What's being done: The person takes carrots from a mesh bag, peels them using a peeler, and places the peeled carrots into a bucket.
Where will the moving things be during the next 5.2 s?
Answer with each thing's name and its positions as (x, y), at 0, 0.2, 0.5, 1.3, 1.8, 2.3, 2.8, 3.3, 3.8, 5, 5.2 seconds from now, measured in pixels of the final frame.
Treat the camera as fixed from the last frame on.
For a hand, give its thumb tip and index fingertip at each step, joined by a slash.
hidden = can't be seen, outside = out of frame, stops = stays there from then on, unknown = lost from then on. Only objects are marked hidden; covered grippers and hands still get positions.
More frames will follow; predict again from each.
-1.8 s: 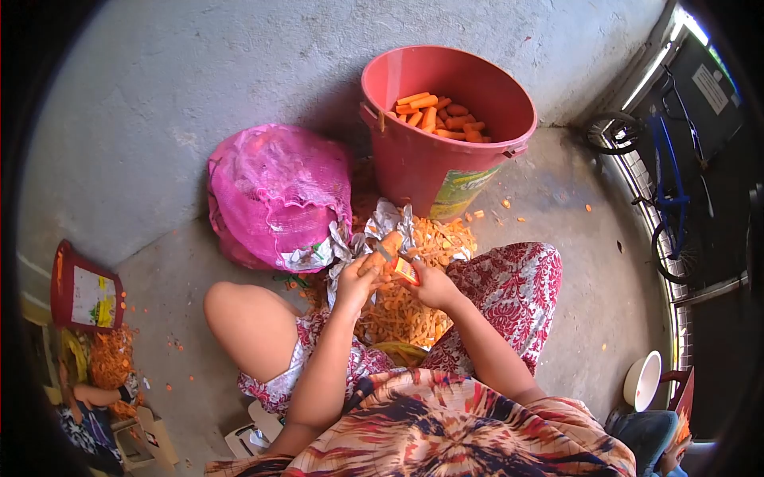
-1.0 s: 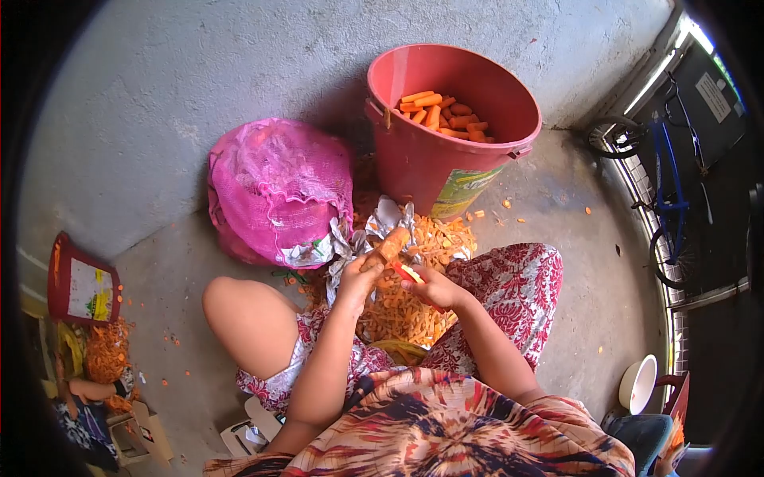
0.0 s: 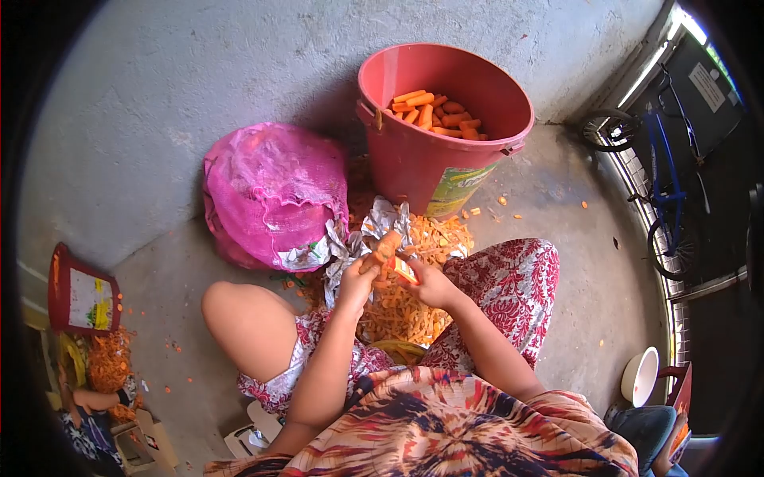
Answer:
carrot: (382, 252) (383, 249) (384, 249) (365, 239) (356, 228) (376, 246) (362, 245) (378, 251) (382, 253) (397, 261) (390, 272)
orange plastic peeler-grater: (405, 273) (402, 277) (408, 265) (416, 242) (408, 246) (417, 241) (386, 264) (431, 225) (435, 227) (466, 191) (410, 227)
small knife with pink handle: (402, 256) (377, 261) (406, 250) (407, 229) (404, 222) (379, 268) hidden hidden hidden (373, 250) (373, 250)
left hand: (378, 263)/(379, 253) (378, 264)/(380, 252) (380, 265)/(382, 253) (361, 257)/(357, 241) (339, 248)/(351, 239) (339, 240)/(359, 243) (356, 248)/(380, 244) (364, 246)/(389, 252) (399, 282)/(389, 261) (407, 294)/(397, 262) (405, 288)/(395, 264)
right hand: (400, 282)/(409, 272) (399, 287)/(403, 274) (406, 277)/(420, 264) (411, 251)/(421, 243) (405, 245)/(416, 243) (413, 225)/(394, 240) (376, 273)/(381, 260) (428, 214)/(430, 208) (435, 216)/(435, 211) (472, 181)/(478, 175) (411, 215)/(415, 214)

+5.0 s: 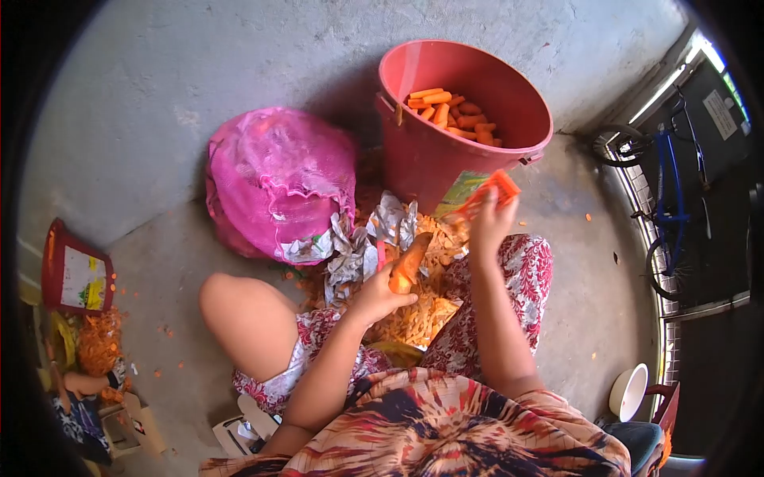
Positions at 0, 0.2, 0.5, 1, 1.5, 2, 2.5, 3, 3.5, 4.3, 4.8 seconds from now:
carrot: (408, 264) (400, 275) (405, 263) (393, 275) (404, 263) (415, 261) (416, 264) (412, 251) (409, 271) (405, 272) (402, 267)
orange plastic peeler-grater: (485, 198) (427, 230) (451, 209) (425, 233) (451, 221) (479, 196) (484, 206) (493, 200) (445, 216) (442, 225) (448, 223)
left hand: (416, 298)/(407, 265) (415, 293)/(405, 267) (411, 291)/(400, 263) (384, 254)/(403, 268) (377, 256)/(398, 273) (417, 296)/(416, 272) (419, 294)/(417, 271) (397, 267)/(414, 270) (397, 273)/(416, 283) (384, 263)/(413, 275) (382, 260)/(410, 265)
right hand: (492, 189)/(498, 184) (429, 218)/(432, 217) (455, 201)/(463, 199) (433, 223)/(438, 219) (453, 213)/(458, 208) (484, 188)/(489, 185) (486, 199)/(489, 195) (499, 192)/(500, 189) (453, 203)/(458, 194) (443, 218)/(450, 207) (451, 216)/(454, 207)

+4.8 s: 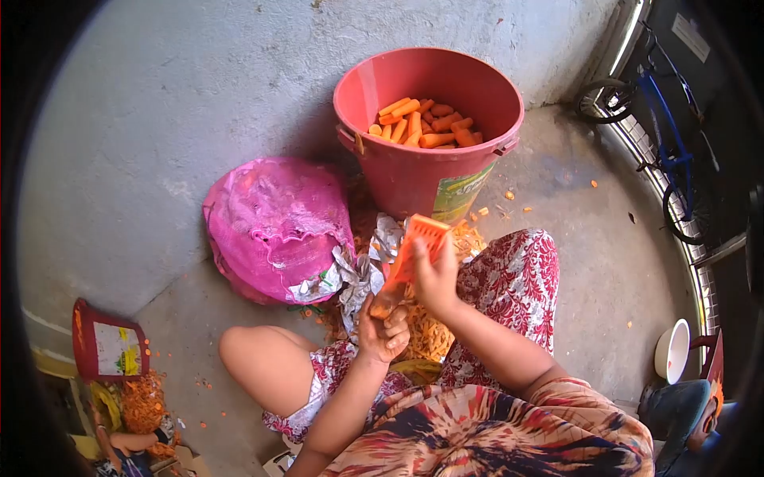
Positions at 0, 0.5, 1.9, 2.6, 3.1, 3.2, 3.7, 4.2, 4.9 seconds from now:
carrot: (388, 296) (391, 281) (389, 283) (392, 285) (392, 290) (390, 286) (420, 305) (399, 289) (403, 285)
orange plastic peeler-grater: (417, 247) (449, 215) (410, 260) (419, 260) (430, 245) (411, 273) (455, 215) (437, 235) (429, 254)
left hand: (369, 293)/(394, 293) (370, 299)/(390, 298) (378, 298)/(400, 297) (385, 303)/(409, 294) (390, 306)/(405, 311) (387, 307)/(413, 299) (393, 302)/(430, 312) (407, 298)/(403, 285) (407, 319)/(403, 281)
right hand: (417, 240)/(421, 229) (453, 204)/(452, 200) (410, 250)/(414, 235) (428, 247)/(422, 239) (440, 228)/(431, 224) (414, 257)/(410, 249) (467, 194)/(455, 193) (445, 220)/(432, 226) (431, 239)/(412, 248)

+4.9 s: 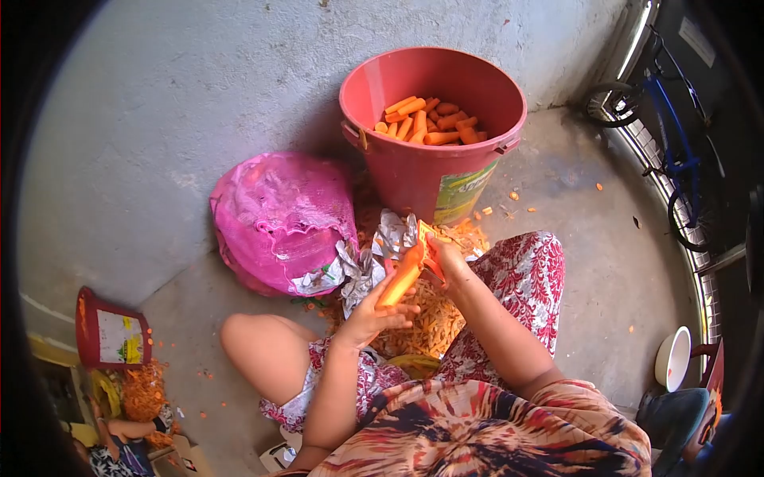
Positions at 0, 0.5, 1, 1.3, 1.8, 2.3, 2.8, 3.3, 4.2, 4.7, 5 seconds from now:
carrot: (401, 278) (407, 290) (396, 298) (403, 291) (399, 295) (396, 298) (401, 287) (403, 293) (402, 309) (403, 300) (403, 300)
orange plastic peeler-grater: (429, 249) (441, 226) (406, 249) (442, 202) (410, 239) (406, 244) (436, 213) (460, 194) (409, 248) (465, 194) (432, 234)
left hand: (403, 310)/(402, 274) (416, 305)/(413, 294) (408, 300)/(402, 292) (407, 304)/(396, 293) (403, 307)/(391, 291) (396, 307)/(387, 302) (397, 309)/(386, 303) (411, 312)/(405, 308) (414, 316)/(414, 315) (407, 316)/(414, 316) (403, 301)/(417, 296)
right hand: (431, 235)/(412, 243) (452, 209)/(441, 209) (411, 243)/(417, 238) (447, 196)/(455, 203) (416, 233)/(424, 236) (410, 234)/(418, 235) (442, 205)/(450, 208) (458, 191)/(465, 199) (422, 229)/(425, 227) (467, 189)/(470, 193) (439, 218)/(432, 218)

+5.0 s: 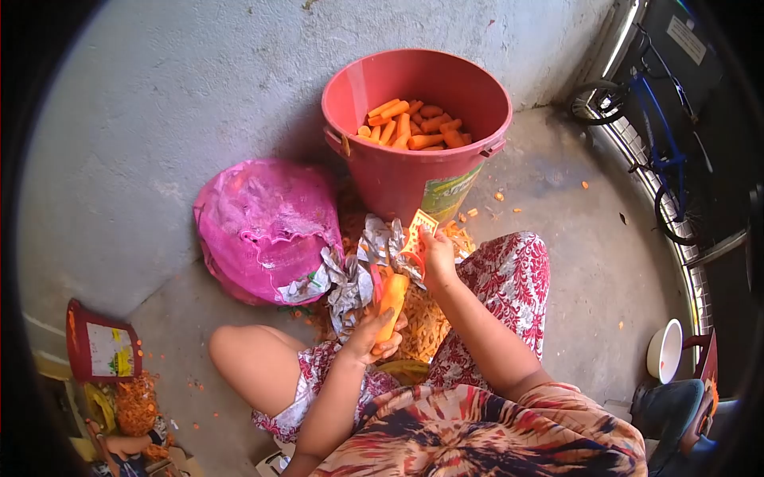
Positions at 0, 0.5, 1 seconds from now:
orange plastic peeler-grater: (417, 241) (385, 269) (387, 256)
left hand: (389, 310)/(403, 304) (403, 320)/(401, 314) (404, 324)/(399, 319)
right hand: (424, 225)/(417, 225) (381, 264)/(395, 250) (390, 252)/(399, 236)

